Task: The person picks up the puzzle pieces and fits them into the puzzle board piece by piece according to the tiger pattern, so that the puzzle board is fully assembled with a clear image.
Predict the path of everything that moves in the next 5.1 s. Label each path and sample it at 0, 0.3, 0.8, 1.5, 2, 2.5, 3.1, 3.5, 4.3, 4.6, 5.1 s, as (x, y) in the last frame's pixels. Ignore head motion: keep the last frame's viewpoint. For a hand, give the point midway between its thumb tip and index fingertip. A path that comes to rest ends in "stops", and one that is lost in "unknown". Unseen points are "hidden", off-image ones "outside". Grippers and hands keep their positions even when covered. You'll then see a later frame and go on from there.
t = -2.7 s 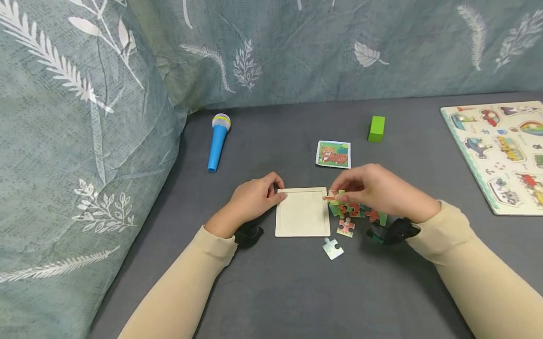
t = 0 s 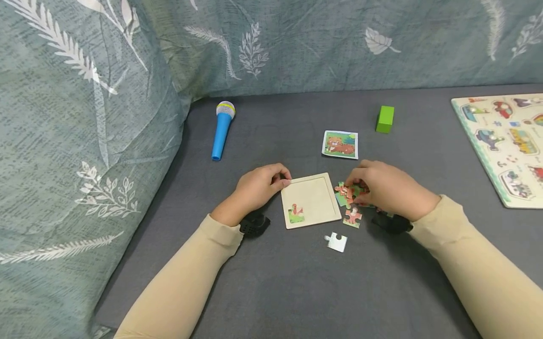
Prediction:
tiger face puzzle piece: (352, 218) (352, 218) (342, 216) (306, 193) (297, 195) (295, 190) (291, 198) stops
right hand: (337, 197) (338, 204) (331, 211) (300, 207) (295, 207) (293, 203) (286, 211) (284, 213) (287, 215) stops

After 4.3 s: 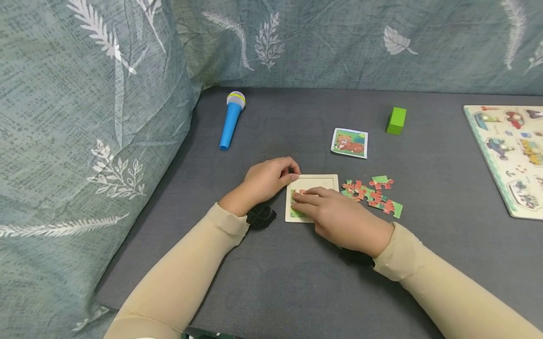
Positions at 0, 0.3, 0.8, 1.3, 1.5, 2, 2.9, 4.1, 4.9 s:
left hand: (287, 175) (287, 176) (283, 176) (289, 191) (291, 194) stops
right hand: (293, 211) (294, 209) (295, 207) (298, 202) (296, 203) (291, 206) (289, 207) (299, 201) (298, 201)

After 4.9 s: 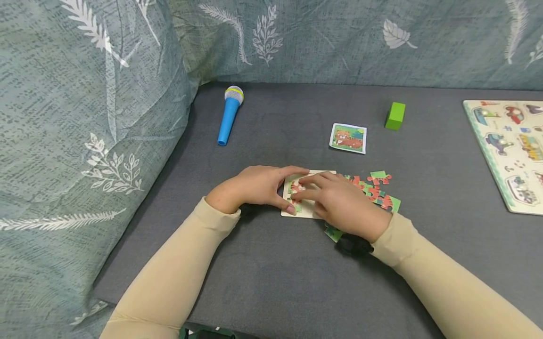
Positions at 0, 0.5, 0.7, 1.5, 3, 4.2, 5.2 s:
green and teal corner piece: (333, 233) (333, 233) (333, 233) (333, 233) (330, 235) (331, 187) (325, 181)
right hand: (296, 197) (298, 198) (296, 195) (288, 198) (316, 236) (318, 197) (319, 186)

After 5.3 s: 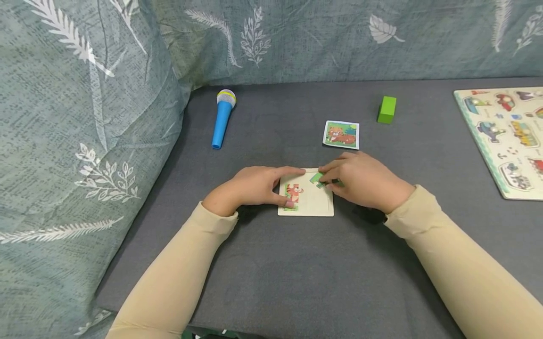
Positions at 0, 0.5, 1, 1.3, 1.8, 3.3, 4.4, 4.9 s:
orange tiger body puzzle piece: hidden hidden hidden hidden hidden (323, 177) (303, 191) (303, 191)
right hand: (312, 184) (312, 185) (310, 185) (312, 186) (329, 170) (309, 173) (298, 193) (298, 196)

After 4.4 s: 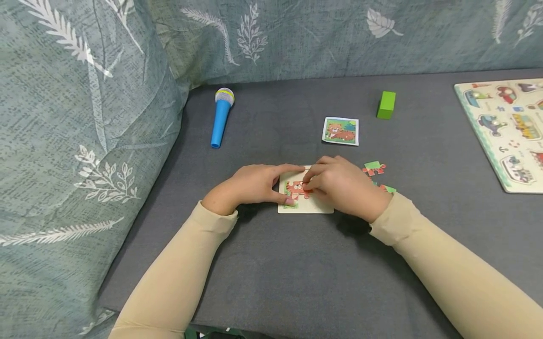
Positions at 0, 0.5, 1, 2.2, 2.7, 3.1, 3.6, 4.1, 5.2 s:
orange piece with grass edge: (373, 169) (373, 169) (372, 168) (351, 168) (319, 181) (316, 178) (313, 179) (311, 184) (306, 197)
right hand: (297, 191) (298, 194) (349, 167) (341, 168) (312, 179) (308, 177) (305, 180) (301, 187) (297, 193)

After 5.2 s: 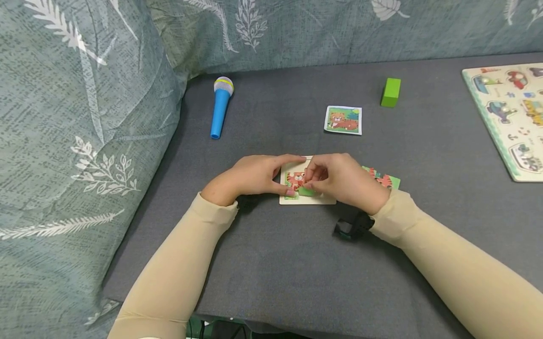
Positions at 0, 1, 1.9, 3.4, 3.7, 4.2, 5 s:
orange and teal puzzle piece: (373, 174) (373, 174) hidden (365, 150) (349, 156) (326, 169) (320, 178)
right hand: (298, 185) (298, 195) (337, 174) (345, 162) (329, 167) (314, 174) (309, 178)

